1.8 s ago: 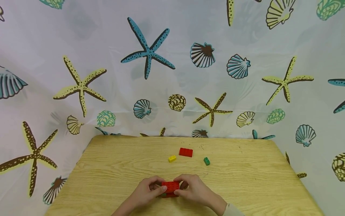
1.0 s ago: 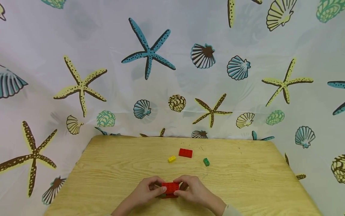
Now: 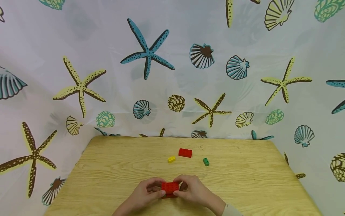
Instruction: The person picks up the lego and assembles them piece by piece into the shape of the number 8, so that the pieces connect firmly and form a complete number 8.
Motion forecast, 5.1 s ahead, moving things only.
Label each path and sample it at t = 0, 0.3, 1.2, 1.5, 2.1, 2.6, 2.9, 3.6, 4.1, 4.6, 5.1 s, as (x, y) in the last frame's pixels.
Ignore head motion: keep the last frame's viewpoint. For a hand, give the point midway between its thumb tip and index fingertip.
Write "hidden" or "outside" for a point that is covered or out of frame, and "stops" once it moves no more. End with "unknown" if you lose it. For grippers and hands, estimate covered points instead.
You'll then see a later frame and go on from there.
small green lego brick: (206, 162) (206, 162) (206, 162) (206, 162) (206, 162) (206, 162) (206, 162) (206, 162) (205, 163) (203, 164) (200, 166)
right hand: (165, 180) (170, 176) (190, 159) (193, 158) (195, 156) (194, 155) (194, 154) (193, 156) (192, 157) (191, 159) (188, 160)

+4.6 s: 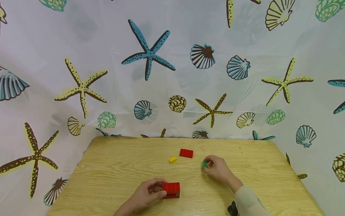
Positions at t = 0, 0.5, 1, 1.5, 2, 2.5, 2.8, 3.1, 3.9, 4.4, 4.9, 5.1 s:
small green lego brick: (204, 164) (201, 166) (197, 169) (192, 172) (185, 176) (181, 179) (180, 180) (180, 182) (178, 183) stops
right hand: (192, 159) (189, 161) (185, 163) (180, 166) (173, 170) (171, 173) (169, 175) (169, 176) stops

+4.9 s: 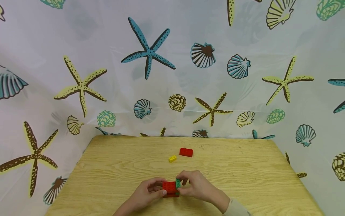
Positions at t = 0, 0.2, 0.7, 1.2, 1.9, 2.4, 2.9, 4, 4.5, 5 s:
left hand: (158, 177) (158, 177) (158, 177) (158, 177) (158, 177) (158, 178) (158, 178) (160, 173) (159, 157) (159, 151)

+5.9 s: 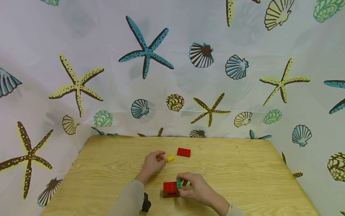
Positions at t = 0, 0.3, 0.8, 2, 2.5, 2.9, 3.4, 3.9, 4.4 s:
small yellow lego brick: (170, 159) (170, 159) (171, 158) (170, 159) (169, 162) (167, 162) (167, 165) (168, 169) (167, 176)
left hand: (158, 151) (160, 152) (163, 153) (163, 155) (162, 157) (160, 157) (161, 160) (162, 163) (162, 170)

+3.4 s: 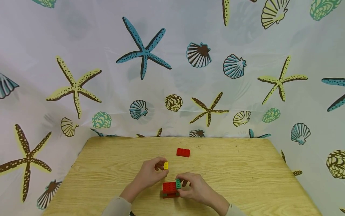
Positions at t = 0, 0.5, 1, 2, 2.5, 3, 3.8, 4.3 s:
small yellow lego brick: (166, 166) (167, 169) (166, 176) (165, 182) stops
left hand: (160, 160) (161, 164) (161, 170) (160, 175) (160, 176) stops

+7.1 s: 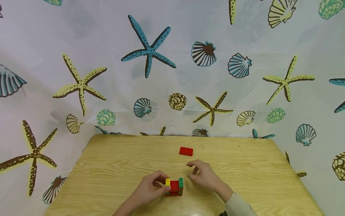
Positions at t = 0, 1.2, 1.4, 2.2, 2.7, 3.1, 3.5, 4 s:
flat red lego plate: (186, 152) (186, 152) (186, 152) (187, 151) (187, 152) (187, 155) (184, 157) (180, 161)
right hand: (177, 163) (180, 147) (179, 146) (179, 147) (179, 148) (179, 150) (177, 152) (174, 157)

